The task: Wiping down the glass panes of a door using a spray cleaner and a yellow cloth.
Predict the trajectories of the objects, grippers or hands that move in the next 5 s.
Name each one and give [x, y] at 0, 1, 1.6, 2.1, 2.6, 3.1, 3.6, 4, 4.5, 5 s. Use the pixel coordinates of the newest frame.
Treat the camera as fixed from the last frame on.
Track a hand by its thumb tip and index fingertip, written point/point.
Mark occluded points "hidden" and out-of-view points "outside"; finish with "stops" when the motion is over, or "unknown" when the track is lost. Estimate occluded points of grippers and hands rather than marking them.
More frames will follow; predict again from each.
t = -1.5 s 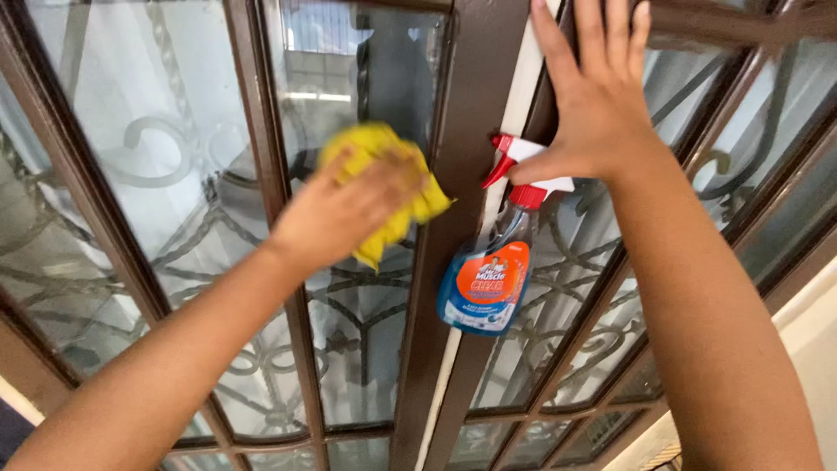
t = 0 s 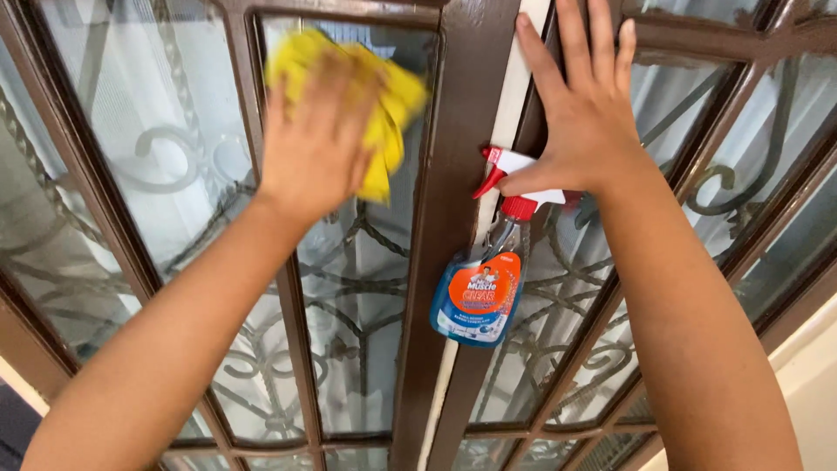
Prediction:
yellow cleaning cloth: [347, 107] [363, 114] [363, 137] [361, 97] [344, 81] [372, 126] [356, 151] [331, 138] [331, 142] [326, 161]
left hand: [372, 145]/[373, 72] [364, 146]/[378, 77] [405, 161]/[398, 134] [394, 109]/[388, 93] [391, 108]/[394, 35] [408, 155]/[426, 91] [398, 174]/[394, 113] [380, 158]/[366, 94] [379, 167]/[375, 104] [359, 198]/[366, 133]

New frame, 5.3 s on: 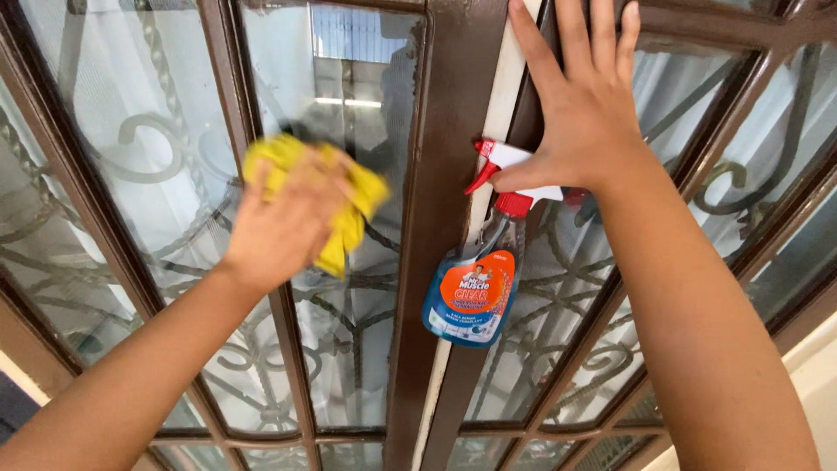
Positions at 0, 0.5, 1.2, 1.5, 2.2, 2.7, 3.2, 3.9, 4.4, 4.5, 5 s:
yellow cleaning cloth: [315, 196] [332, 263] [333, 263] [346, 291] [325, 271] [337, 303] [341, 295] [337, 251] [354, 267] [348, 247] [339, 279]
left hand: [327, 227]/[347, 177] [331, 288]/[365, 254] [355, 281]/[352, 245] [363, 307]/[367, 276] [347, 287]/[348, 250] [354, 318]/[356, 290] [357, 307]/[360, 277] [357, 266]/[357, 230] [366, 280]/[379, 249] [367, 263]/[371, 226] [356, 295]/[360, 258]

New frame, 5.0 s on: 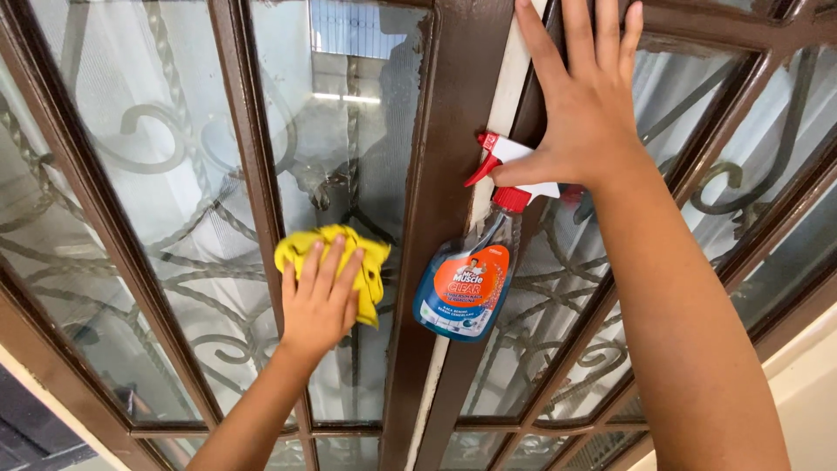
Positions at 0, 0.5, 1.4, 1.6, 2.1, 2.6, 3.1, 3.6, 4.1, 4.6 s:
yellow cleaning cloth: [335, 271] [341, 258] [364, 275] [329, 251] [366, 268] [312, 242] [364, 255] [323, 194] [368, 193] [373, 163]
left hand: [351, 288]/[355, 250] [365, 274]/[351, 235] [370, 290]/[383, 258] [351, 268]/[346, 232] [378, 282]/[393, 252] [339, 261]/[335, 221] [362, 273]/[389, 245] [335, 218]/[351, 172] [372, 220]/[397, 172] [378, 193]/[402, 144]

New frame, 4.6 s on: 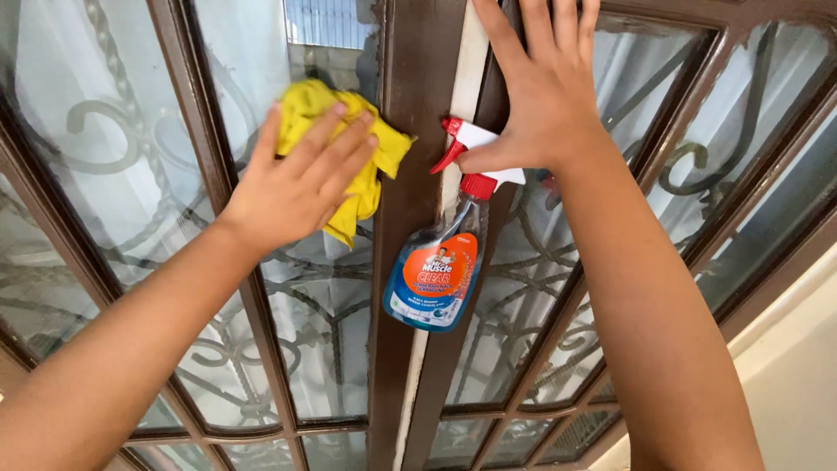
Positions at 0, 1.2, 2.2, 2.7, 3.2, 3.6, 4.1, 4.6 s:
yellow cleaning cloth: [340, 157] [264, 89] [326, 117] [328, 146] [268, 107] [331, 141] [317, 121] [326, 110]
left hand: [348, 188]/[368, 136] [305, 127]/[284, 53] [336, 160]/[355, 86] [330, 188]/[363, 127] [304, 145]/[290, 63] [339, 184]/[359, 120] [330, 159]/[339, 89] [338, 156]/[351, 79]

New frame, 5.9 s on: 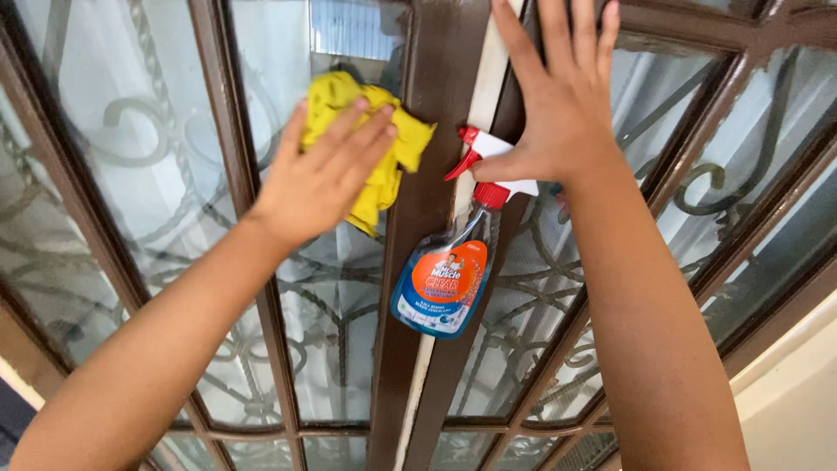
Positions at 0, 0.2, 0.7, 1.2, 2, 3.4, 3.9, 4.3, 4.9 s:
yellow cleaning cloth: [362, 147] [293, 96] [316, 134] [329, 139] [304, 105] [317, 144] [335, 165] [303, 133] [350, 198]
left hand: [353, 164]/[388, 124] [339, 129]/[315, 57] [347, 172]/[339, 98] [369, 170]/[352, 105] [356, 132]/[323, 54] [358, 173]/[337, 107] [360, 198]/[350, 130] [354, 161]/[320, 93] [369, 227]/[371, 170]
right hand: [483, 167]/[496, 3] [480, 165]/[492, 5] [482, 164]/[496, 10] [486, 163]/[502, 5] [487, 167]/[501, 16] [488, 164]/[503, 18] [489, 166]/[504, 21] [489, 164]/[507, 18] [489, 162]/[507, 9]

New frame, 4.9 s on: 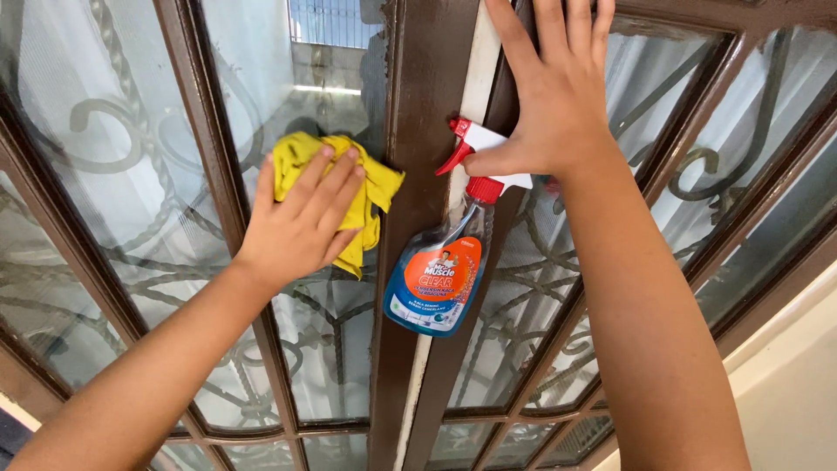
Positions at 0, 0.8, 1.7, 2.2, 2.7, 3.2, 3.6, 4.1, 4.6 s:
yellow cleaning cloth: [335, 198] [338, 81] [323, 124] [310, 91] [304, 102] [298, 98] [298, 89] [294, 86] [314, 124]
left hand: [356, 227]/[355, 168] [379, 91]/[347, 53] [350, 99]/[323, 88] [353, 84]/[330, 61] [351, 93]/[327, 76] [355, 103]/[363, 32] [365, 94]/[362, 18] [352, 94]/[356, 19] [373, 147]/[387, 85]

